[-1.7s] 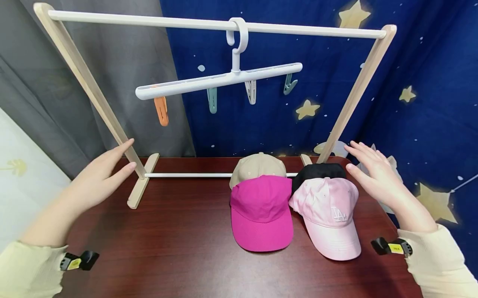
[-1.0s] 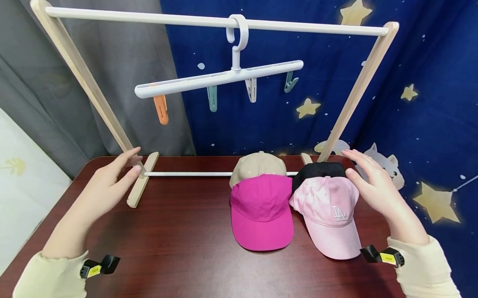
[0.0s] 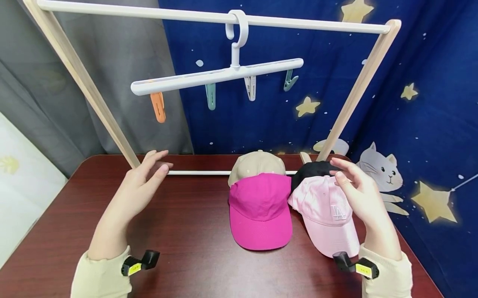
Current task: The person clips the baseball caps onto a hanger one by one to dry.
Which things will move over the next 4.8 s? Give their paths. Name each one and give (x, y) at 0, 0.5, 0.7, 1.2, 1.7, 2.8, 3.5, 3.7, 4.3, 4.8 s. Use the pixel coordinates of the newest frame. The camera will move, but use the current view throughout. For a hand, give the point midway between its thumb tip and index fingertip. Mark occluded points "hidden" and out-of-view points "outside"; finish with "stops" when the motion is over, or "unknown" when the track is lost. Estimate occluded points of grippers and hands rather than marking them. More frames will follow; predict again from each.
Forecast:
left hand: (163, 160) (172, 161) (179, 162) (188, 166) (195, 170) (216, 186) (220, 193) (223, 196) (227, 200) (229, 203)
right hand: (330, 167) (318, 173) (316, 176) (310, 181) (307, 183) (289, 198) (279, 211) stops

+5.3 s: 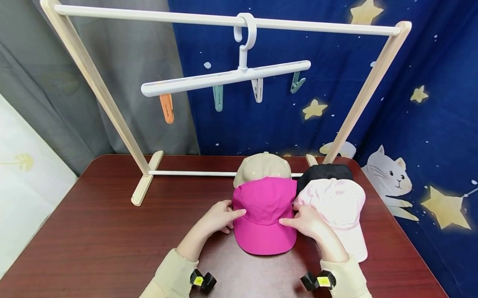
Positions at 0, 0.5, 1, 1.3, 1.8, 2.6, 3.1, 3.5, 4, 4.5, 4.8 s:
magenta baseball cap: (264, 214) (263, 215) (263, 210) (262, 208) (260, 203) (258, 198) (257, 195) (254, 192) (250, 188) (244, 182) (241, 179)
left hand: (235, 209) (235, 214) (232, 208) (232, 206) (229, 202) (226, 202) (223, 200) (219, 197) (214, 192) (208, 186) (205, 183)
right hand: (282, 215) (282, 215) (282, 212) (282, 209) (281, 205) (280, 198) (280, 195) (277, 193) (273, 187) (268, 182) (265, 179)

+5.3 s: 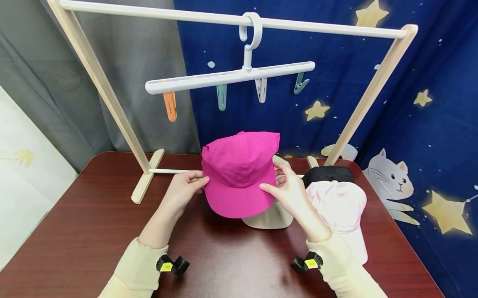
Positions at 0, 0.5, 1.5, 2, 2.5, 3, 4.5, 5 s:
magenta baseball cap: (239, 172) (237, 168) (233, 159) (230, 156) (229, 155) (228, 153) (226, 154) (225, 154)
left hand: (203, 178) (202, 175) (200, 163) (196, 159) (196, 158) stops
right hand: (263, 174) (260, 170) (256, 162) (253, 159) (253, 159) (254, 158) (239, 109) (231, 94)

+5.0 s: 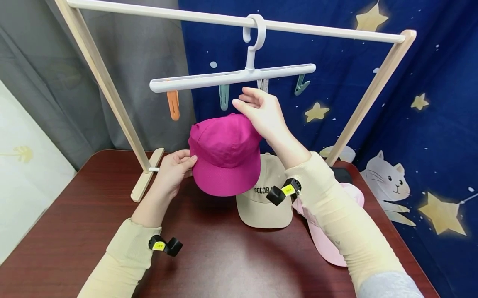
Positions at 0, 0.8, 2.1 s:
right hand: (233, 94) (222, 90) (221, 92)

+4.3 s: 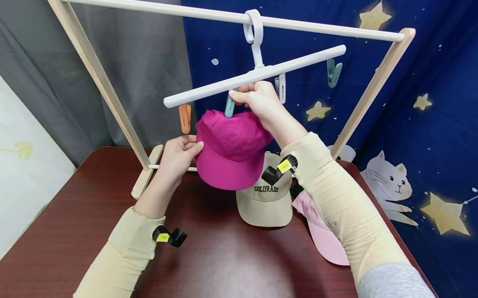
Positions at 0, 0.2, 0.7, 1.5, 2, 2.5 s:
magenta baseball cap: (232, 148) (233, 148) (236, 147) (241, 146) (244, 145) (245, 144)
left hand: (198, 142) (199, 141) (203, 140) (208, 137) (213, 134) (214, 132)

